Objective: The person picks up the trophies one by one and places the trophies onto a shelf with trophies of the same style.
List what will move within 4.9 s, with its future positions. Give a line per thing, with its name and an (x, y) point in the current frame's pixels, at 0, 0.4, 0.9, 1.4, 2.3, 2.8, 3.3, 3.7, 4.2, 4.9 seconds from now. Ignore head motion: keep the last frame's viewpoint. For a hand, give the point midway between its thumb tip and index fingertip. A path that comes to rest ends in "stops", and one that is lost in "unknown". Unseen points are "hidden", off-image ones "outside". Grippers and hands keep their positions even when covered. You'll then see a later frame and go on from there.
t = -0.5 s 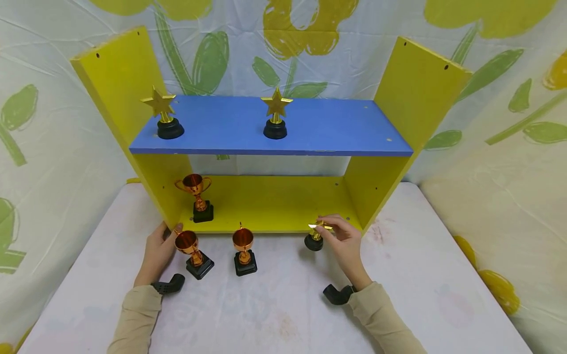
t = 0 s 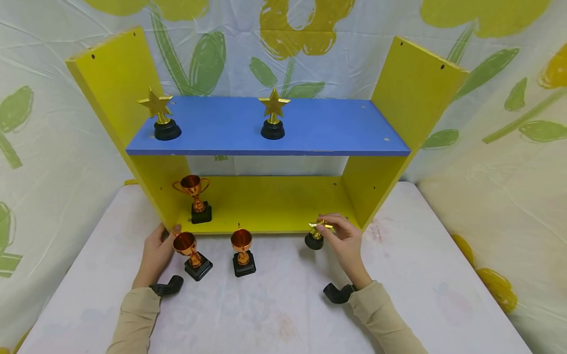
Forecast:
gold star trophy with black base: (316, 235) (319, 234) (321, 234) (322, 233) (332, 226) (339, 222) (342, 219) (345, 215) (346, 211) (350, 206)
right hand: (328, 224) (330, 222) (333, 222) (334, 221) (347, 214) (353, 209) (357, 206) (360, 202) (361, 197) (366, 190)

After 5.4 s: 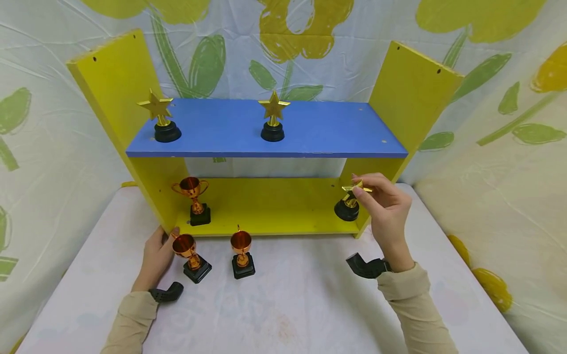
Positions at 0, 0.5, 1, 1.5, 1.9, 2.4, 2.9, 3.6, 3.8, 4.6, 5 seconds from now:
gold star trophy with black base: (350, 203) (353, 196) (356, 192) (359, 187) (360, 183) (360, 178) (361, 173) (363, 165) (365, 161) (368, 152) (370, 145)
right hand: (365, 186) (369, 179) (372, 173) (374, 168) (376, 164) (378, 158) (378, 152) (381, 144) (383, 139) (387, 130) (389, 122)

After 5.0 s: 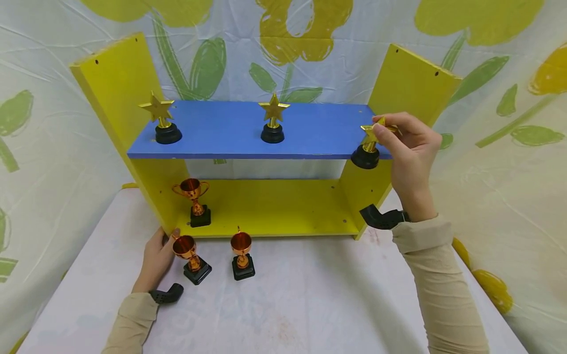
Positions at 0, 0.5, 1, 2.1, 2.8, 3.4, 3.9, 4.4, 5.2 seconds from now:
gold star trophy with black base: (369, 147) (370, 137) (369, 135) (371, 128) stops
right hand: (387, 124) (387, 114) (386, 111) (386, 105) (388, 104) (388, 104) (392, 101) (395, 107) (394, 145)

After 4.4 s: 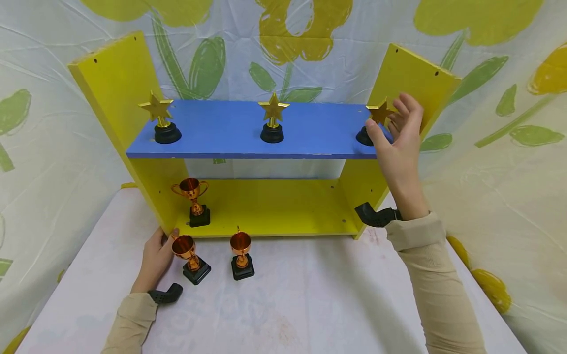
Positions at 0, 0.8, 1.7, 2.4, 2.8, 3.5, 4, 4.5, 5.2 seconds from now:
right hand: (395, 107) (394, 144) (379, 173) (338, 193) (313, 202) (283, 216) (264, 231) (253, 241) (247, 243)

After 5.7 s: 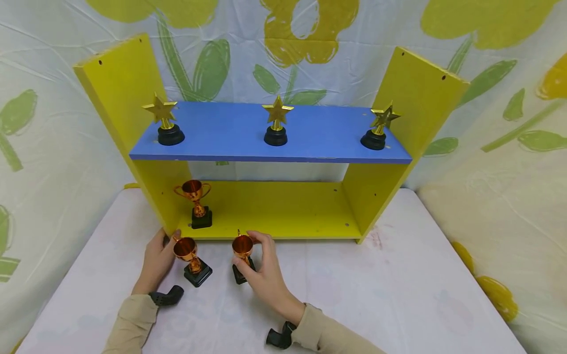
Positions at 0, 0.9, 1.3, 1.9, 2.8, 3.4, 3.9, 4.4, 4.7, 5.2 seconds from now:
bronze cup trophy with black base: (243, 258) (241, 258) (241, 258) (241, 259) (243, 256) (249, 250) (253, 244) (259, 237) (258, 234) (264, 227)
right hand: (250, 245) (250, 246) (247, 247) (245, 245) (246, 241) (253, 234) (258, 228) (265, 221) (267, 218) (271, 209)

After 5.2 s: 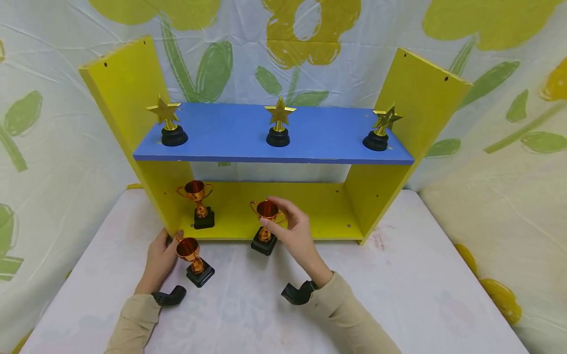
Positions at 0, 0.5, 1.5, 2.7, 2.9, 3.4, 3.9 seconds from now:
bronze cup trophy with black base: (266, 227) (269, 220) (270, 212) stops
right hand: (274, 210) (278, 204) (277, 195) stops

